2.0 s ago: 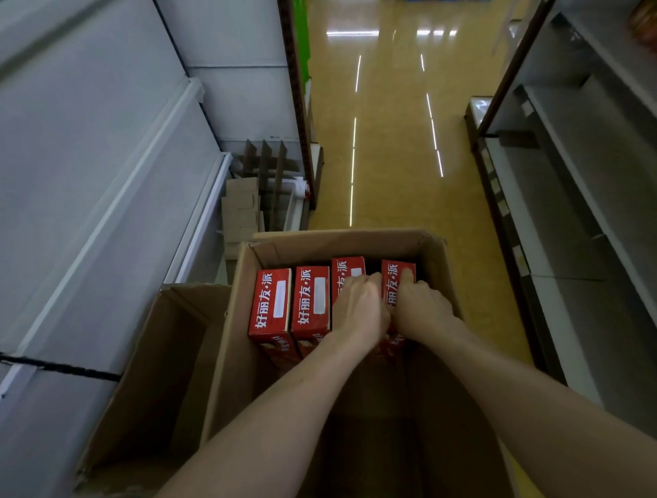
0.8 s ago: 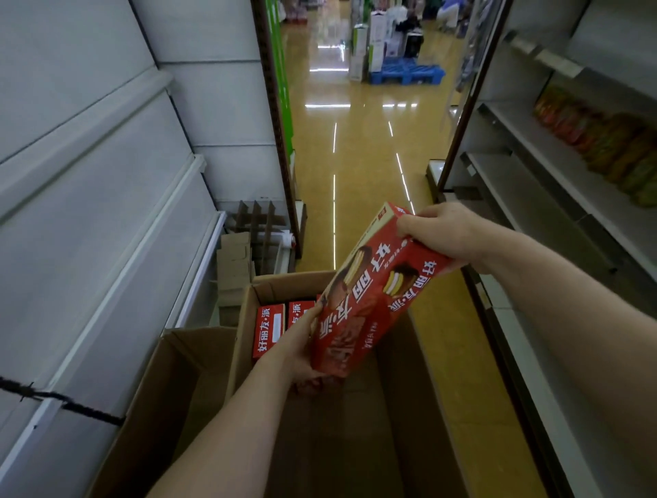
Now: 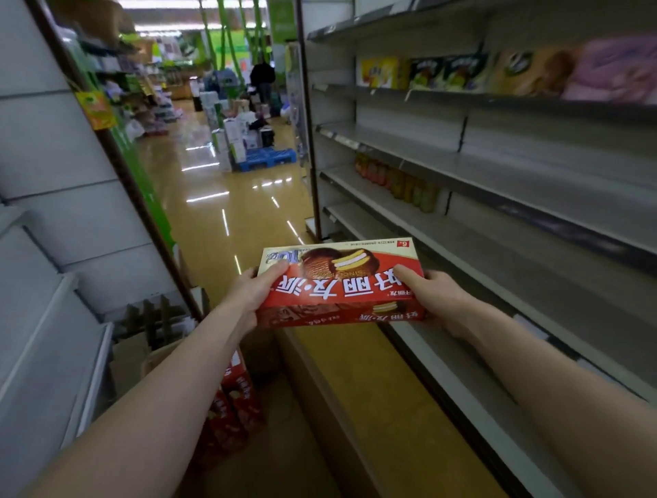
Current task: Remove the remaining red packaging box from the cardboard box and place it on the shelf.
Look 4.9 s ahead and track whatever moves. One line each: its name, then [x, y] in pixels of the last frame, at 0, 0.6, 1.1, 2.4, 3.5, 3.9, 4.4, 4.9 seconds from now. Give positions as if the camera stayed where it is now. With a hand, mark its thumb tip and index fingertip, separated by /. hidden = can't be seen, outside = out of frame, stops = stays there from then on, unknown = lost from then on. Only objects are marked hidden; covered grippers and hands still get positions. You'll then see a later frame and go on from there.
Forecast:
red Choco Pie box: [341, 282] outside hidden hidden hidden hidden hidden hidden
left hand: [290, 261]/[279, 270] outside unknown
right hand: [392, 266]/[403, 279] outside unknown

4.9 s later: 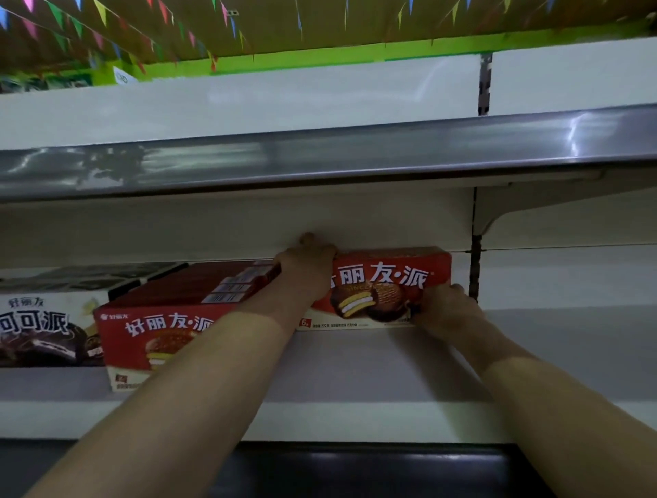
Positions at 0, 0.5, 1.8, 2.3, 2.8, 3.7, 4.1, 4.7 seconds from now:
red Choco Pie box: [375, 290] [372, 288] [364, 290] [378, 308] [378, 308] hidden hidden hidden
left hand: [322, 289]/[328, 252] [337, 292]/[342, 238] [328, 301]/[330, 249] [209, 329]/[210, 289] unknown
right hand: [407, 313]/[424, 288] [406, 317]/[417, 300] [367, 309]/[360, 281] [235, 359]/[238, 339] unknown

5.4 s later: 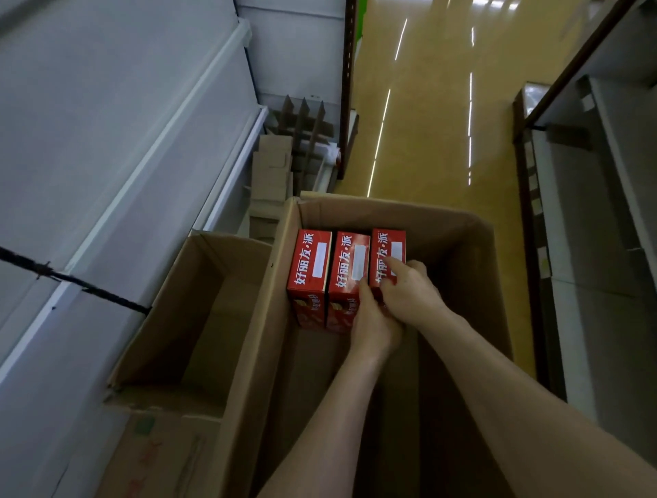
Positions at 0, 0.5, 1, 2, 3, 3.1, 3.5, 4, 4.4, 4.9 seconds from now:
red Choco Pie box: [387, 267] [410, 273] [425, 288] [598, 247] hidden hidden hidden hidden hidden hidden
left hand: [396, 316]/[376, 278] [391, 298]/[389, 291] [389, 304]/[387, 331] [635, 393]/[616, 375] unknown
right hand: [379, 273]/[390, 250] [391, 285]/[427, 255] [443, 259]/[471, 225] outside unknown

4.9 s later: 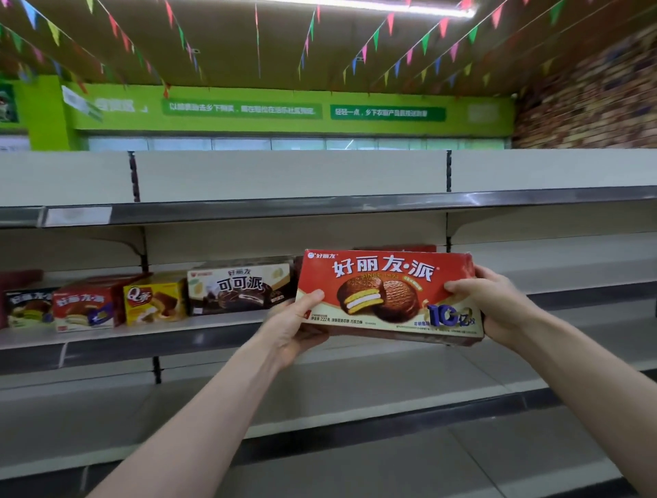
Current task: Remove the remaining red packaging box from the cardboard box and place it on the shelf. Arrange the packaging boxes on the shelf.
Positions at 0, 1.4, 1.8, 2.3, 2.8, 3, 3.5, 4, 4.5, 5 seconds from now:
red Choco Pie box: [389, 294] [447, 267] [439, 266] [424, 266] [424, 263] [423, 263] [431, 262] [439, 274] hidden hidden
left hand: [326, 296]/[324, 298] [424, 278]/[387, 257] [408, 275]/[394, 241] [385, 277]/[376, 246] [385, 272]/[383, 241] [387, 280]/[388, 243] [401, 265]/[387, 243] [335, 351]/[327, 345] outside unknown
right hand: [443, 288]/[445, 270] [470, 267]/[467, 251] [457, 270]/[451, 250] [437, 273]/[433, 245] [428, 267]/[427, 239] [417, 273]/[415, 241] [412, 259]/[407, 244] [367, 331]/[363, 323] outside unknown

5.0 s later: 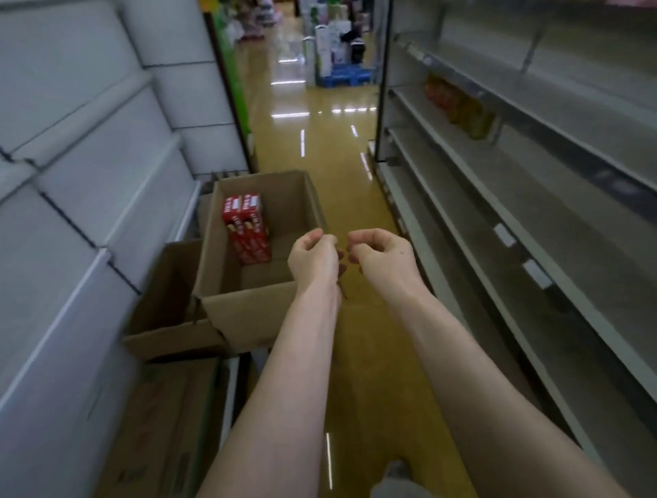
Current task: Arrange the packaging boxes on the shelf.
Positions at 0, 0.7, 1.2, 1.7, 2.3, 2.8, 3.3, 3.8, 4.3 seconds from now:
red Choco Pie box: [255, 227] [255, 227] [255, 227] [265, 226] [283, 229] [287, 232] [294, 216] [344, 135] [508, 72]
red Choco Pie box: [237, 229] [237, 229] [237, 229] [240, 222] [258, 226] [259, 231] [263, 213] [295, 126] [430, 36]
left hand: [332, 243]/[325, 230] [273, 186]/[264, 184] [242, 194]/[233, 197] [244, 199]/[234, 198] [254, 202]/[239, 199] [261, 209]/[246, 193] [269, 178]/[252, 157] [313, 77]/[297, 46] outside
right hand: [355, 242]/[346, 232] [292, 176]/[287, 171] [262, 186]/[260, 184] [249, 202]/[251, 196] [253, 208]/[271, 202] [265, 214]/[283, 196] [273, 175]/[292, 160] [322, 69]/[349, 44] outside

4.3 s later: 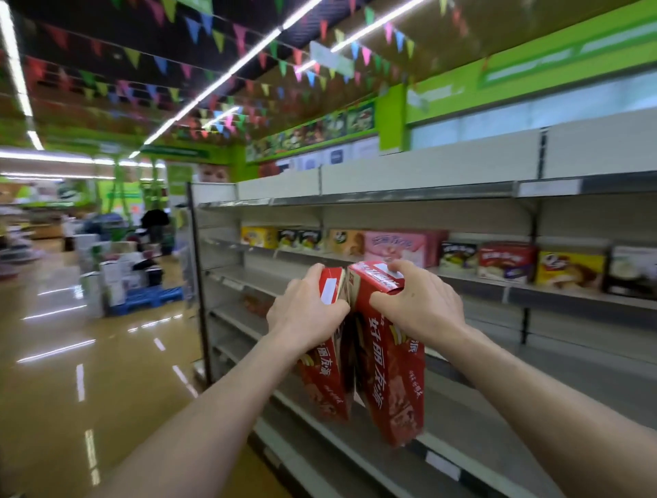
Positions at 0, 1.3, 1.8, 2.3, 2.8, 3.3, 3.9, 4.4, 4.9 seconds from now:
red Choco Pie box: [388, 349] hidden hidden hidden hidden hidden outside outside outside
red Choco Pie box: [326, 344] outside outside outside outside outside hidden hidden hidden
left hand: [342, 297]/[324, 260] outside outside outside outside outside outside outside outside

